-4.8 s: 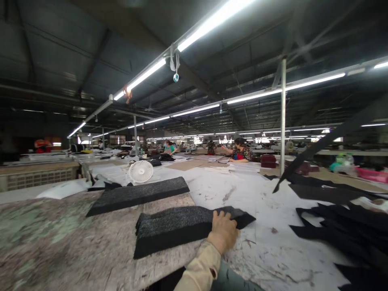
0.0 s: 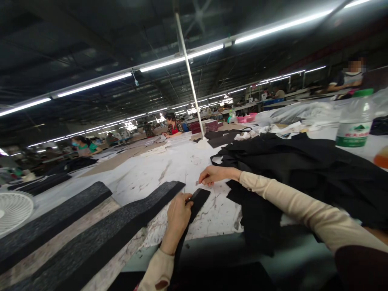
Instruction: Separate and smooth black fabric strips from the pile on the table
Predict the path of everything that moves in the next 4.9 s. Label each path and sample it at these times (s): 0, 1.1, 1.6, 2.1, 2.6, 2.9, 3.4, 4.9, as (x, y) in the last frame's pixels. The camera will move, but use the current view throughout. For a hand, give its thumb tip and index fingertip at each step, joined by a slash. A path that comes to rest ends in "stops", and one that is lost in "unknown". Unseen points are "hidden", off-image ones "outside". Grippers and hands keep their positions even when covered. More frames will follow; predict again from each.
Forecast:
black fabric strip: (188, 222) (186, 224) (189, 224) (192, 217) (193, 220) (190, 225) (193, 221) (197, 217)
left hand: (190, 202)/(193, 196) (188, 198)/(190, 192) (190, 198)/(196, 198) (189, 199)/(196, 198) (189, 199)/(195, 201) (187, 206)/(192, 204) (188, 198)/(192, 199) (187, 203)/(193, 206)
right hand: (204, 183)/(200, 184) (201, 183)/(201, 184) (202, 187)/(203, 187) (202, 179)/(193, 182) (209, 186)/(199, 190) (212, 189)/(194, 195) (210, 179)/(198, 183) (210, 178)/(197, 179)

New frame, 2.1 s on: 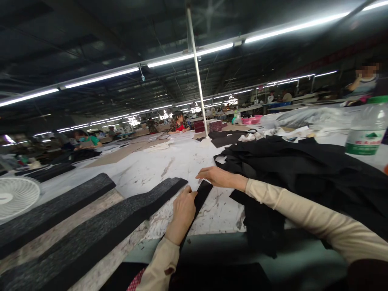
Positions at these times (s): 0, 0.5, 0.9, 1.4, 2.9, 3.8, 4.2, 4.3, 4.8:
black fabric strip: (194, 214) (194, 218) (191, 222) (194, 219) (199, 215) (201, 218) (200, 217) (199, 216) (198, 214)
left hand: (192, 197)/(198, 197) (192, 197)/(197, 199) (189, 204)/(194, 202) (191, 196)/(194, 197) (189, 201)/(195, 204) (188, 208)/(194, 211) (187, 214)/(189, 209) (186, 212)/(187, 207) (187, 208)/(191, 210)
right hand: (205, 178)/(196, 181) (212, 185)/(202, 189) (215, 188)/(197, 194) (213, 179)/(201, 182) (213, 177)/(200, 177) (214, 185)/(198, 191) (215, 185)/(198, 189) (214, 181)/(198, 185) (210, 187)/(194, 190)

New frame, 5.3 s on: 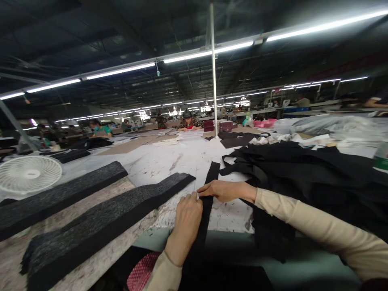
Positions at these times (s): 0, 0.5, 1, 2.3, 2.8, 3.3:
black fabric strip: (207, 209) (204, 201) (204, 201) hidden (209, 185) (208, 188)
left hand: (196, 204)/(199, 205) (192, 205)/(196, 206) (193, 206)/(197, 207) (188, 211)/(184, 210) (187, 219)/(193, 221) (184, 219)/(187, 219)
right hand: (218, 194)/(196, 201) (220, 186)/(199, 188) (221, 186)/(199, 192) unknown

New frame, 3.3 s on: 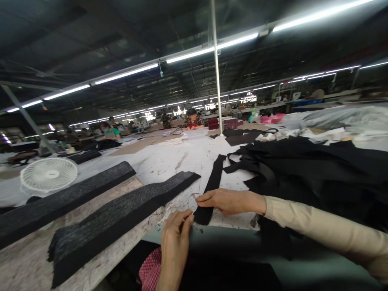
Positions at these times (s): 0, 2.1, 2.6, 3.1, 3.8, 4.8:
black fabric strip: hidden hidden hidden (124, 213) (130, 212) (153, 191)
right hand: (217, 205)/(195, 210) (239, 282)/outside unknown

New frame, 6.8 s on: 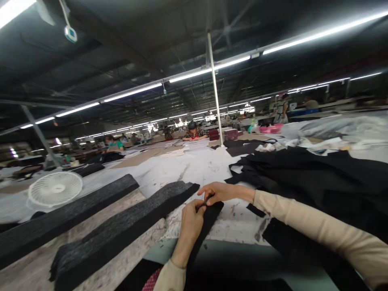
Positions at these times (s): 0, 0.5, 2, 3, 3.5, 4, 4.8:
black fabric strip: (201, 234) (207, 223) (210, 217) (203, 228) (200, 232) (209, 223) (207, 226)
left hand: (204, 206)/(208, 205) (207, 203)/(211, 202) (204, 202)/(210, 205) (197, 213)/(203, 216) (194, 219)/(196, 215) (205, 206)/(206, 204) (198, 220)/(202, 220)
right hand: (208, 205)/(198, 196) (217, 192)/(211, 192) (220, 186)/(213, 189) (223, 195)/(210, 196) (226, 197)/(207, 199) (221, 187)/(210, 189) (225, 195)/(207, 200)

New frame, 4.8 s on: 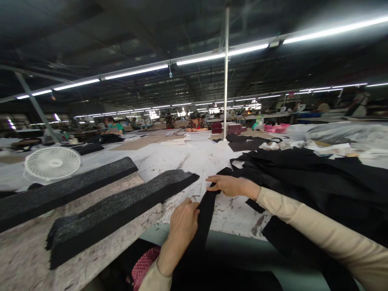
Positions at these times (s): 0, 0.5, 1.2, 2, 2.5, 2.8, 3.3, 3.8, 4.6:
black fabric strip: (205, 217) (204, 215) (206, 210) (207, 204) (217, 182) (214, 185) (213, 189) (216, 186) (218, 183)
left hand: (196, 210)/(200, 209) (191, 215)/(197, 216) (202, 197)/(202, 196) (194, 205)/(200, 207) unknown
right hand: (224, 188)/(206, 191) (225, 196)/(202, 200) (221, 186)/(205, 185) (220, 192)/(201, 197) (222, 195)/(201, 197) (224, 185)/(208, 182) (221, 190)/(206, 191) (221, 197)/(197, 200) (220, 200)/(198, 205)

